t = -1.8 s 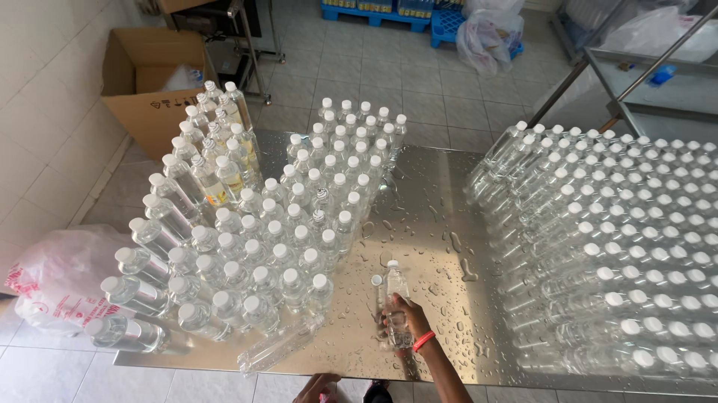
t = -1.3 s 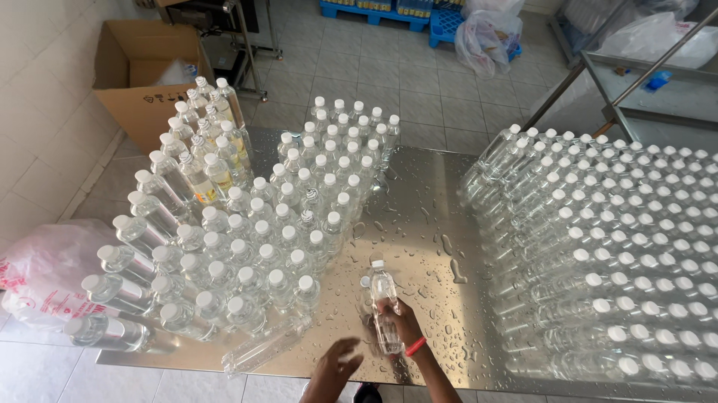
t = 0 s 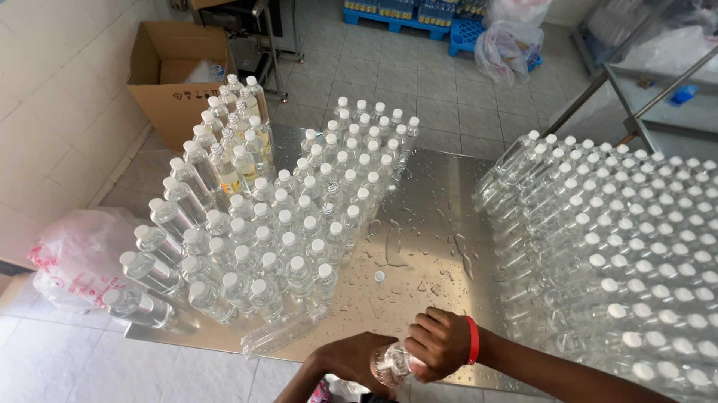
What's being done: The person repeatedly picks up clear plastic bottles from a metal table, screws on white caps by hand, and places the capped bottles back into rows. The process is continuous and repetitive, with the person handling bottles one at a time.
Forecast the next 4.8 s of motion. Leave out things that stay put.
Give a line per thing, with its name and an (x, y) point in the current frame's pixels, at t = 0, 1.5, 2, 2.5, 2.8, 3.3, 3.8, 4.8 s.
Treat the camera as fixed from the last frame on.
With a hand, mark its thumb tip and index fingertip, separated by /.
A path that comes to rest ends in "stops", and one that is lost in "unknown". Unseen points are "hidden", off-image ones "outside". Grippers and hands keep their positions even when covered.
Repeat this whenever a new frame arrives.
clear bottle with white cap: (394, 363) (471, 270) (531, 185) hidden hidden hidden hidden hidden
clear bottle with white cap: (322, 285) (322, 285) (322, 285) (322, 285) (325, 286) (397, 299) (391, 308) (384, 325)
left hand: outside/(391, 370) (467, 296)/(455, 259) unknown
right hand: (411, 370)/(418, 351) (485, 263)/(488, 262) (532, 173)/(541, 169) (439, 232)/(437, 221) (317, 304)/(330, 270) (395, 292)/(390, 292) (383, 303)/(382, 301) (406, 330)/(406, 313)

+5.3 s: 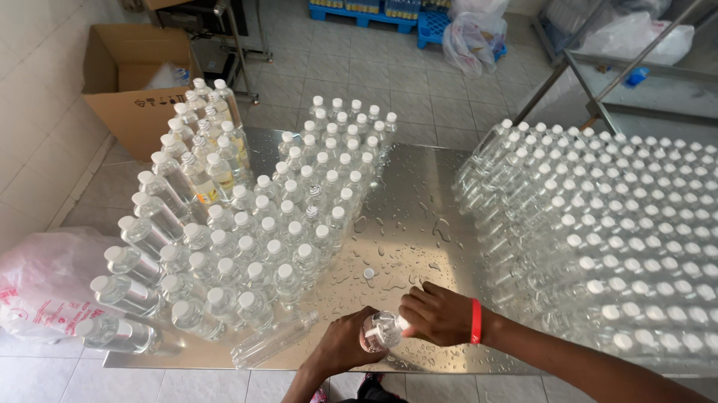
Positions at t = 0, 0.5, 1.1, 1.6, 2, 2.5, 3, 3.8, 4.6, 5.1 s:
clear bottle with white cap: (381, 330) (390, 357) (404, 354) (428, 346) (418, 295) (492, 212) hidden hidden hidden hidden
clear plastic bottle: (287, 285) (287, 285) (287, 285) (287, 285) (287, 285) (287, 285) (287, 285) (290, 296) (400, 316) (377, 318)
white bottle cap: (285, 271) (285, 271) (285, 271) (285, 271) (285, 271) (285, 271) (285, 271) (285, 281) (415, 271) (369, 277)
left hand: (387, 357)/(382, 324) (400, 396)/(405, 362) (400, 390)/(411, 377) (425, 375)/(437, 366) (420, 302)/(438, 276) (425, 265)/(416, 240) (380, 336)/(372, 319) (305, 385)/(301, 363) (323, 378)/(326, 359) (338, 369)/(339, 355)
right hand: (404, 337)/(407, 317) (413, 353)/(415, 341) (426, 324)/(435, 345) (452, 325)/(458, 335) (466, 267)/(479, 302) (500, 192)/(505, 188) (476, 198)/(479, 188) (274, 298)/(301, 274) (403, 302)/(391, 304) (369, 312)/(363, 307)

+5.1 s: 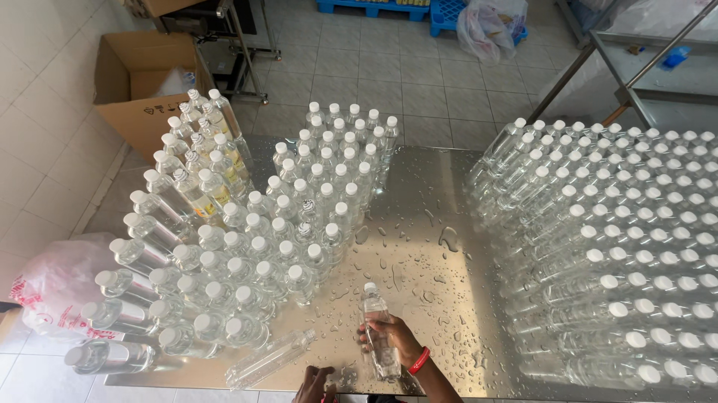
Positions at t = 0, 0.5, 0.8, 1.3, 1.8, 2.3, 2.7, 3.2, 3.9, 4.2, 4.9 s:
clear plastic bottle: (380, 331) (384, 302) (373, 311) (365, 324) (363, 338) (350, 343) (351, 340) (340, 338) (343, 331) (354, 326) (345, 317)
empty uncapped clear bottle: (269, 360) (269, 360) (269, 360) (269, 360) (269, 360) (269, 360) (269, 360) (269, 360) (241, 382) (264, 370) (231, 386)
white bottle cap: (370, 289) (381, 278) (376, 291) (373, 307) (371, 328) (380, 321) (386, 316) (392, 311) hidden hidden hidden
left hand: (339, 385)/(340, 370) (419, 339)/(405, 306) (398, 340)/(382, 303) (387, 354)/(369, 314) (382, 367)/(372, 332) (370, 368)/(358, 335) (364, 370)/(353, 323) (357, 363)/(343, 323) (279, 366)/(276, 340) (299, 369)/(295, 337) (264, 394)/(247, 371)
right hand: (369, 329)/(363, 322) (376, 329)/(394, 294) (406, 338)/(407, 296) (379, 341)/(374, 309) (364, 352)/(357, 332) (351, 356)/(349, 343) (378, 344)/(352, 359) (386, 326)/(380, 320) (326, 352)/(342, 322) (336, 345)/(357, 320) (329, 341)/(345, 312)

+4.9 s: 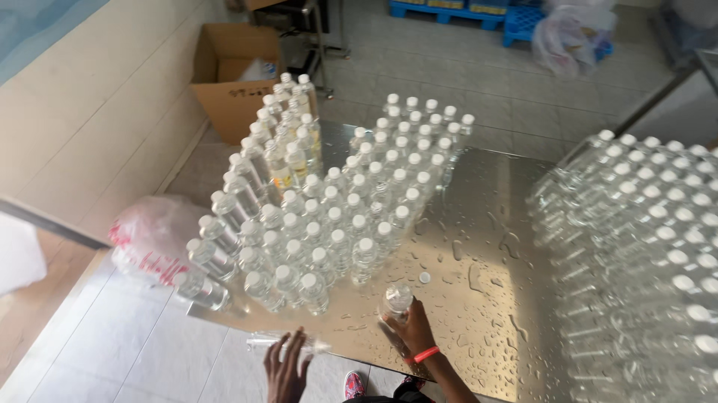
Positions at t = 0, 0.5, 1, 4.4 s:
clear plastic bottle: (398, 302) (347, 285) (347, 285) hidden
clear bottle with white cap: (383, 242) (383, 242) (383, 242) (484, 291)
empty uncapped clear bottle: (287, 344) (312, 335) (300, 321) (308, 320)
white bottle cap: (425, 278) (425, 278) (371, 311) (350, 311)
left hand: (317, 357)/(307, 331) (330, 351)/(298, 329) (317, 339)/(278, 315) (428, 345)/(427, 342)
right hand: (381, 321)/(398, 298) (377, 308)/(383, 294) (368, 323)/(368, 310) (468, 313)/(474, 291)

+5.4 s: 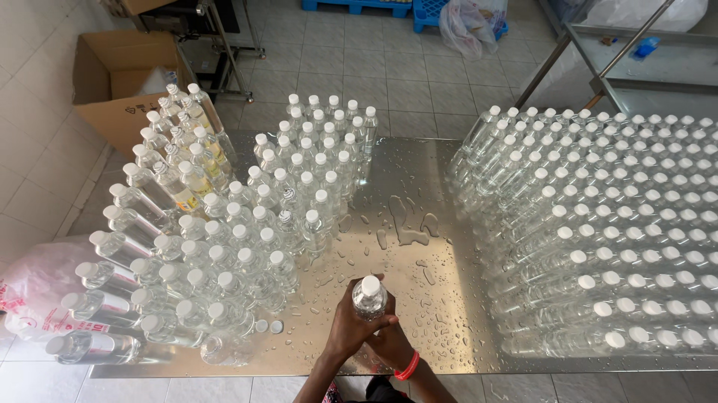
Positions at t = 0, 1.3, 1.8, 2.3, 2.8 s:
clear bottle with white cap: (369, 299) (382, 325) (392, 345) (425, 343) (440, 271)
left hand: (399, 325)/(377, 284) (387, 355)/(381, 321) (389, 380)/(390, 341) (418, 376)/(424, 358) (454, 286)/(454, 257)
right hand: (358, 332)/(375, 298) (394, 306)/(414, 325) (407, 325)/(420, 346) (440, 332)/(453, 338) (472, 265)/(474, 272)

